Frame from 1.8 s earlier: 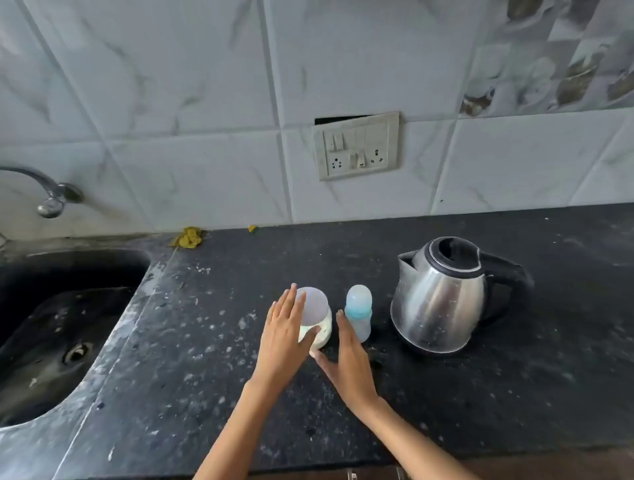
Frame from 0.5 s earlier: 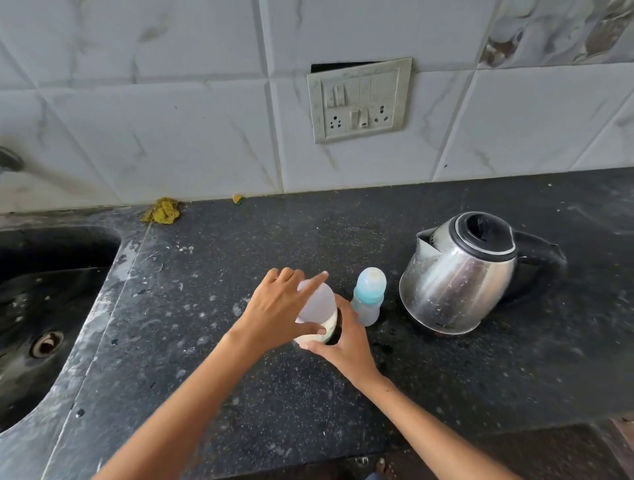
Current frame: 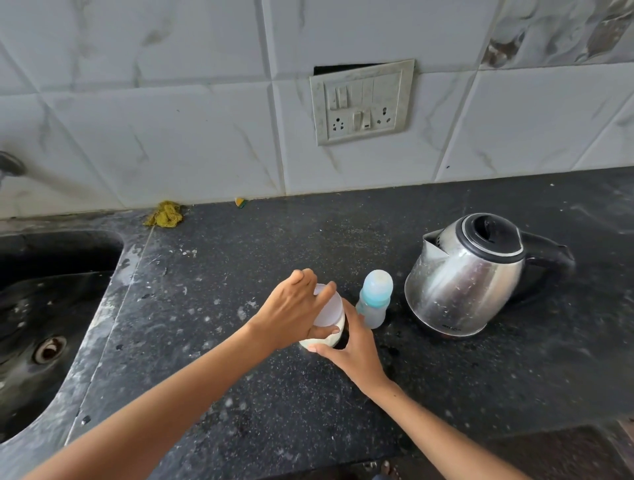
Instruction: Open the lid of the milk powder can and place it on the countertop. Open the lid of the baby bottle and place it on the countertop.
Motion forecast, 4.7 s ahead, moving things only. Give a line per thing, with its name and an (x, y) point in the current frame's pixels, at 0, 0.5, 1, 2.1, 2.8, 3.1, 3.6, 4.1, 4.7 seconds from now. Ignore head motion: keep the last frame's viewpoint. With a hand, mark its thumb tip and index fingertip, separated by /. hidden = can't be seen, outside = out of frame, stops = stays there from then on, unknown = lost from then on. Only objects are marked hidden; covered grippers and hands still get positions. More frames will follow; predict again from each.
round pale lavender jar lid: (324, 305) (315, 302) (317, 304) (328, 391) (339, 391) stops
clear milk powder jar: (325, 334) (323, 335) (318, 333) (328, 311) stops
translucent patterned baby bottle: (371, 314) (371, 314) (371, 314) (371, 314) (374, 319) (390, 350) (391, 355) (387, 347) (401, 368)
clear bottle cap with teal ring: (376, 288) (376, 288) (376, 288) (376, 288) (379, 288) (400, 305) (399, 307) (391, 300) (411, 303)
left hand: (339, 327)/(322, 284) (348, 305)/(299, 288) (323, 324)/(337, 286) (334, 432)/(321, 386) (383, 331)/(375, 295) (400, 326)/(388, 275) (411, 329)/(406, 282) (411, 321)/(389, 282) (407, 336)/(417, 291)
right hand: (312, 346)/(331, 297) (299, 349)/(327, 303) (300, 349)/(328, 299) (377, 362)/(378, 348) (362, 316)/(378, 294) (392, 352)/(382, 317) (395, 355)/(384, 323) (378, 341)/(380, 310) (403, 347)/(372, 323)

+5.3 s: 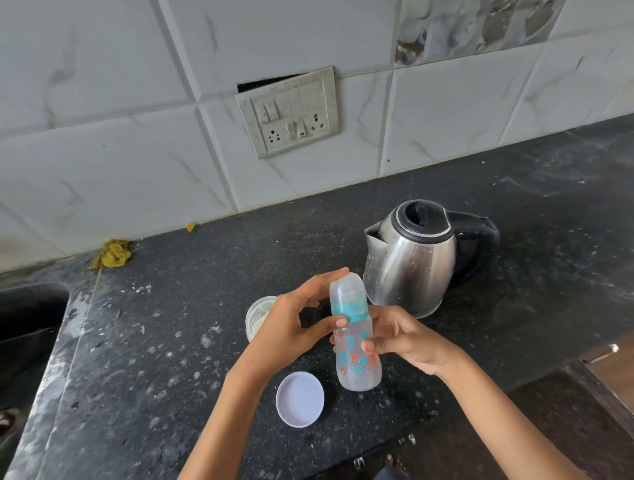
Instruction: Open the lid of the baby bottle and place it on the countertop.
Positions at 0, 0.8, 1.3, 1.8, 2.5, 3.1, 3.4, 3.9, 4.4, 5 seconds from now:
translucent patterned baby bottle: (357, 356) (349, 359) (349, 349) (342, 335) (357, 342) (359, 347) (354, 334) (345, 326) (333, 309) (337, 305)
clear bottle cap with teal ring: (349, 298) (333, 306) (330, 293) (331, 277) (336, 284) (337, 300) (339, 292) (323, 288) (286, 309) (368, 354)
left hand: (347, 319)/(345, 271) (349, 323)/(328, 289) (331, 322)/(326, 263) (346, 384)/(325, 249) (337, 303)/(334, 264) (354, 315)/(335, 278) (364, 303)/(333, 274) (351, 295)/(315, 269) (314, 320)/(273, 298) (377, 350)/(368, 343)
right hand: (352, 343)/(337, 318) (337, 351)/(339, 312) (345, 333)/(340, 302) (339, 319)/(340, 290) (350, 316)/(324, 306) (339, 350)/(340, 324) (330, 338)/(350, 305) (321, 340)/(345, 308) (313, 325)/(338, 296) (380, 363)/(373, 341)

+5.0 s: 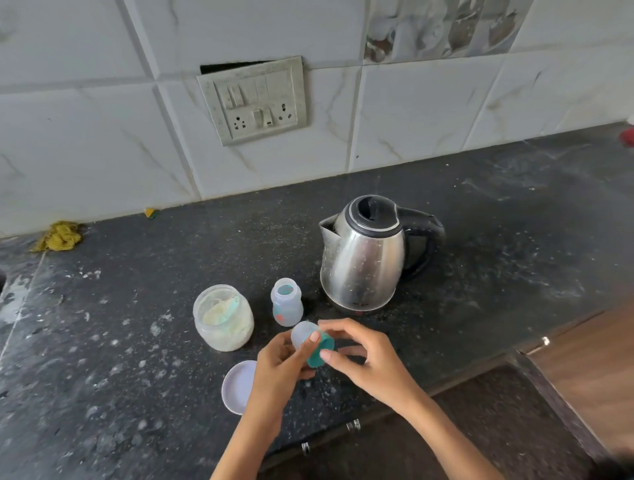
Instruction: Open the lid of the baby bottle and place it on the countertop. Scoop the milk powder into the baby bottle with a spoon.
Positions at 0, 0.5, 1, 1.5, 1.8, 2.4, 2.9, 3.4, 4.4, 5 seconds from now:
clear milk powder jar: (223, 318) (223, 318) (223, 318) (223, 318) (223, 318) (232, 320) (234, 320) (237, 328) (238, 320) (227, 315)
clear bottle cap with teal ring: (312, 342) (353, 346) (347, 348) (349, 350) stops
small mint green scoop: (229, 311) (229, 311) (229, 311) (229, 311) (229, 311) (234, 317) (236, 317) (240, 316) (248, 314) (241, 300)
left hand: (320, 338)/(315, 332) (363, 362)/(363, 330) (352, 361)/(356, 332) (277, 343)/(251, 314) (245, 337)/(179, 305) (249, 344)/(215, 298) (250, 342)/(221, 289) (255, 345)/(228, 296) (254, 345)/(224, 295) (250, 336)/(196, 289)
right hand: (322, 351)/(318, 330) (359, 372)/(349, 324) (354, 367)/(352, 332) (297, 335)/(295, 314) (246, 307)/(242, 294) (249, 303)/(242, 309) (256, 300)/(249, 308) (260, 309)/(253, 318) (256, 311)/(252, 303) (253, 298)/(252, 292)

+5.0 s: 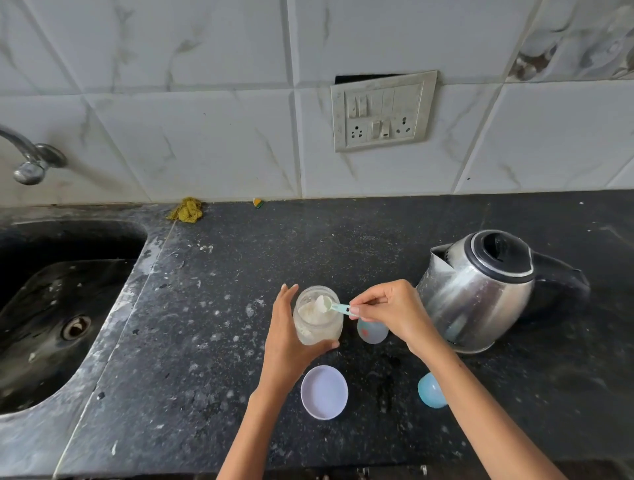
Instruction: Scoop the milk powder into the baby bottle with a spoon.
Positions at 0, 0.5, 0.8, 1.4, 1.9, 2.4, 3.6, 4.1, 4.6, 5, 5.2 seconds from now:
translucent patterned baby bottle: (372, 330) (372, 330) (372, 330) (387, 319) (389, 318) (390, 316) (383, 317) (385, 320) (387, 328) stops
small mint green scoop: (334, 307) (398, 307) (411, 308) (409, 313) (410, 312) (403, 305) (396, 306) (405, 305) (403, 304) (354, 291) (326, 296)
left hand: (339, 345)/(298, 287) (375, 329)/(352, 296) (396, 328)/(362, 289) (401, 332)/(382, 298) (404, 337)/(388, 302) (407, 332)/(387, 299) (400, 332)/(385, 302) (403, 335)/(386, 305) (406, 347)/(381, 302) (332, 319)/(323, 303) (309, 314)/(300, 300)
right hand: (351, 311)/(350, 304) (419, 320)/(417, 312) (430, 323)/(432, 314) (428, 324)/(426, 316) (427, 314)/(417, 309) (427, 325)/(418, 311) (420, 316)/(411, 314) (427, 312)/(424, 303) (425, 316)/(428, 309) (377, 298)/(377, 293) (338, 294)/(337, 289)

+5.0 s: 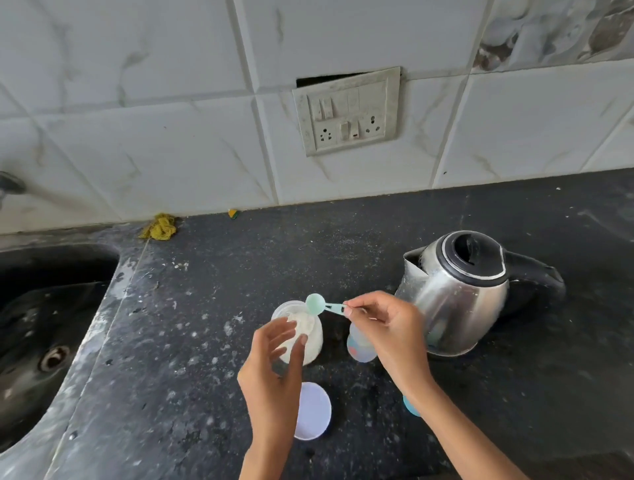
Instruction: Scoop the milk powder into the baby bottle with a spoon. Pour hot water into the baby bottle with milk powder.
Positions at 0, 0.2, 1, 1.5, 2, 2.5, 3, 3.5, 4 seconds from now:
translucent patterned baby bottle: (361, 345) (361, 345) (361, 345) (361, 345) (361, 345) (383, 334) (382, 306) (384, 300) (378, 304)
small mint green scoop: (326, 306) (300, 312) (300, 333) (301, 331) stops
steel electric kettle with black handle: (457, 292) (457, 292) (457, 292) (457, 292) (457, 292) (458, 297) (464, 296) (470, 298) (469, 298)
left hand: (304, 338)/(291, 324) (279, 335)/(268, 322) (281, 339)/(275, 324) (349, 341)/(345, 322) (385, 344)/(336, 307) (396, 336)/(369, 315) (395, 315)/(373, 289) (399, 312)/(379, 281) (393, 315)/(373, 285)
right hand: (348, 312)/(348, 308) (311, 310)/(309, 304) (295, 315)/(291, 308) (385, 322)/(380, 316) (525, 287)/(545, 254) (507, 291)/(512, 252) (509, 279)/(508, 240) (508, 280)/(507, 236) (512, 277)/(494, 236)

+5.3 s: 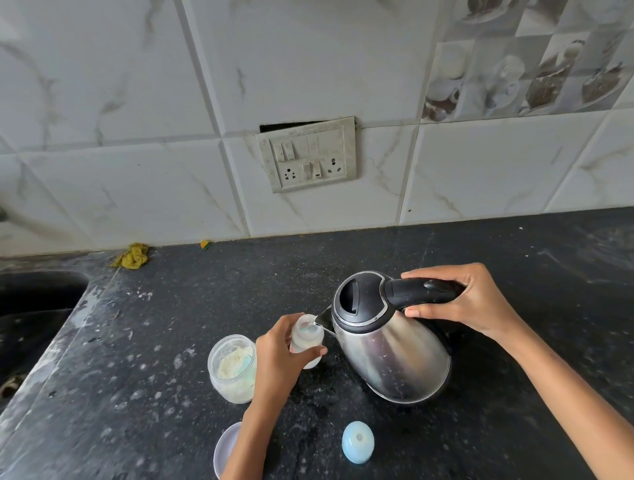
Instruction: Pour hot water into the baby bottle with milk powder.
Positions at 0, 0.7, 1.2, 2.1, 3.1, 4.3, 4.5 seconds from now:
translucent patterned baby bottle: (306, 340) (303, 344) (300, 345) (296, 348) (304, 344) (301, 406) (293, 413)
left hand: (326, 352)/(309, 321) (323, 354)/(305, 323) (320, 355)/(303, 324) (315, 357)/(295, 328) (321, 352)/(302, 324) (322, 417)/(301, 386) (313, 426)/(292, 389)
right hand: (418, 317)/(406, 275) (410, 317)/(396, 275) (400, 316)/(389, 275) (391, 318)/(380, 275) (404, 320)/(397, 278) (447, 374)/(464, 358) (371, 407)/(371, 401)

